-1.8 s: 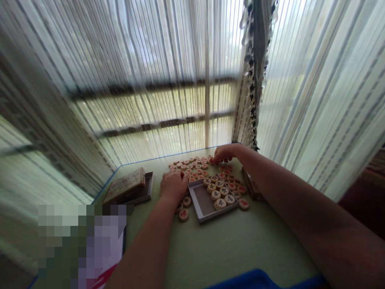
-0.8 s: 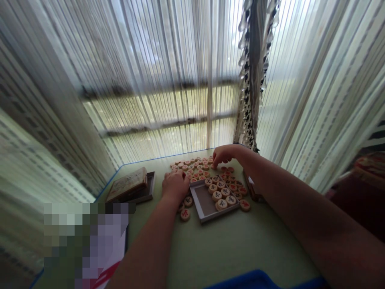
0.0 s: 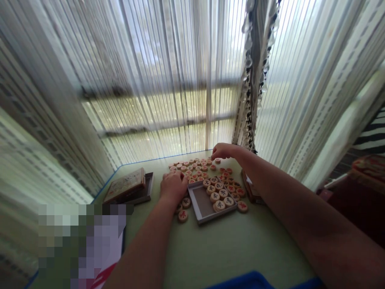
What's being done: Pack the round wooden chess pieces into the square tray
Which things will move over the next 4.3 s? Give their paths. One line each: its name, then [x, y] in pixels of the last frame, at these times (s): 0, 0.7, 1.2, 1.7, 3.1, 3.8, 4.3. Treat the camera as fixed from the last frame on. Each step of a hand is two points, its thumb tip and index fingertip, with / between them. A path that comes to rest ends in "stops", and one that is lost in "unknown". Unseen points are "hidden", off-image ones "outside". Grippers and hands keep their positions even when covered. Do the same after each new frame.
round wooden chess piece with red character: [212, 159] [207, 163] [219, 166] [216, 122] [198, 199] [200, 203] [200, 203]
left hand: [187, 176]/[183, 178] [187, 176]/[184, 179] [181, 175]/[179, 180] [178, 172]/[178, 180] [179, 172]/[178, 176] [174, 173]/[173, 177] [178, 169]/[176, 176]
right hand: [212, 161]/[215, 160] [208, 164]/[208, 162] [220, 170]/[218, 167] [213, 120]/[212, 126] [198, 202]/[198, 196] [218, 226]/[198, 172] [214, 219]/[199, 175]

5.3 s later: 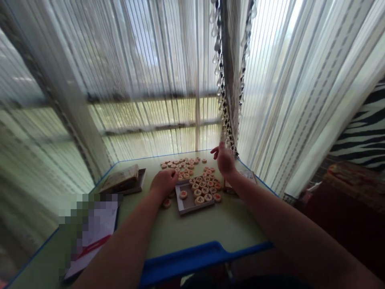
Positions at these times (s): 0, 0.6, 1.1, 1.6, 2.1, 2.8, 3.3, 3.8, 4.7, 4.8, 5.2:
round wooden chess piece with red character: [183, 194] [183, 194] [184, 196] [182, 189] stops
left hand: [179, 172]/[176, 179] [174, 171]/[172, 177] [174, 171]/[172, 176] [173, 169]/[171, 174] [173, 169]/[171, 173] [172, 169]/[170, 174] [176, 170]/[175, 175] [176, 176]/[181, 176] [182, 175]/[187, 171] stops
right hand: [218, 145]/[209, 154] [191, 175]/[193, 178] [184, 197]/[183, 195] [183, 192]/[182, 193] [180, 189]/[183, 188] [184, 175]/[184, 176] [207, 167]/[209, 161] [205, 167]/[209, 167] stops

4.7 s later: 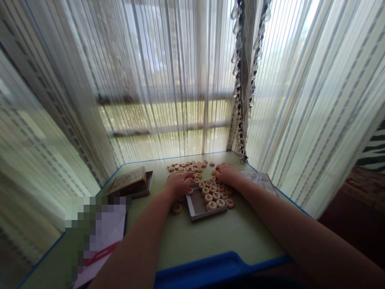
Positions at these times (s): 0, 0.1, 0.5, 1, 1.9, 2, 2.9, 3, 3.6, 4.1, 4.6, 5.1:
round wooden chess piece with red character: hidden hidden hidden [190, 181] [191, 181] [191, 181] [187, 177] [187, 176] [186, 175] [193, 173] [197, 174] [199, 174]
left hand: [192, 179]/[195, 174] [192, 177]/[195, 175] [196, 175]/[197, 177] [189, 180]/[192, 182] [191, 180]/[192, 181] [191, 180]/[192, 180] [190, 182]/[189, 181] [190, 181]/[190, 179] [188, 178]/[189, 177] [195, 172]/[194, 171] [198, 174]/[197, 173] [200, 178]/[200, 173]
right hand: [214, 171]/[217, 171] [214, 171]/[217, 171] [214, 171]/[217, 171] [213, 172]/[217, 172] [213, 171]/[217, 171] [213, 172]/[217, 171] [213, 172]/[217, 171] [213, 172]/[217, 171] [214, 171]/[216, 171] [206, 170]/[206, 167] [201, 178]/[199, 173] [201, 176]/[200, 173]

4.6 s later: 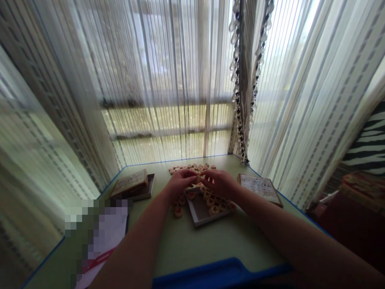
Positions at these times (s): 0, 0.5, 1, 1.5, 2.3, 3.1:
round wooden chess piece with red character: [198, 177] [200, 177] [200, 177] [202, 183] [198, 194] [200, 195]
left hand: [200, 178]/[198, 177] [202, 182]/[201, 177] [202, 180]/[202, 177] [203, 186]/[203, 185] [191, 179]/[194, 177] [191, 178]/[194, 178]
right hand: [202, 181]/[200, 177] [203, 180]/[201, 176] [203, 180]/[201, 176] [205, 184]/[204, 183] [202, 188]/[199, 185] [197, 203]/[197, 199]

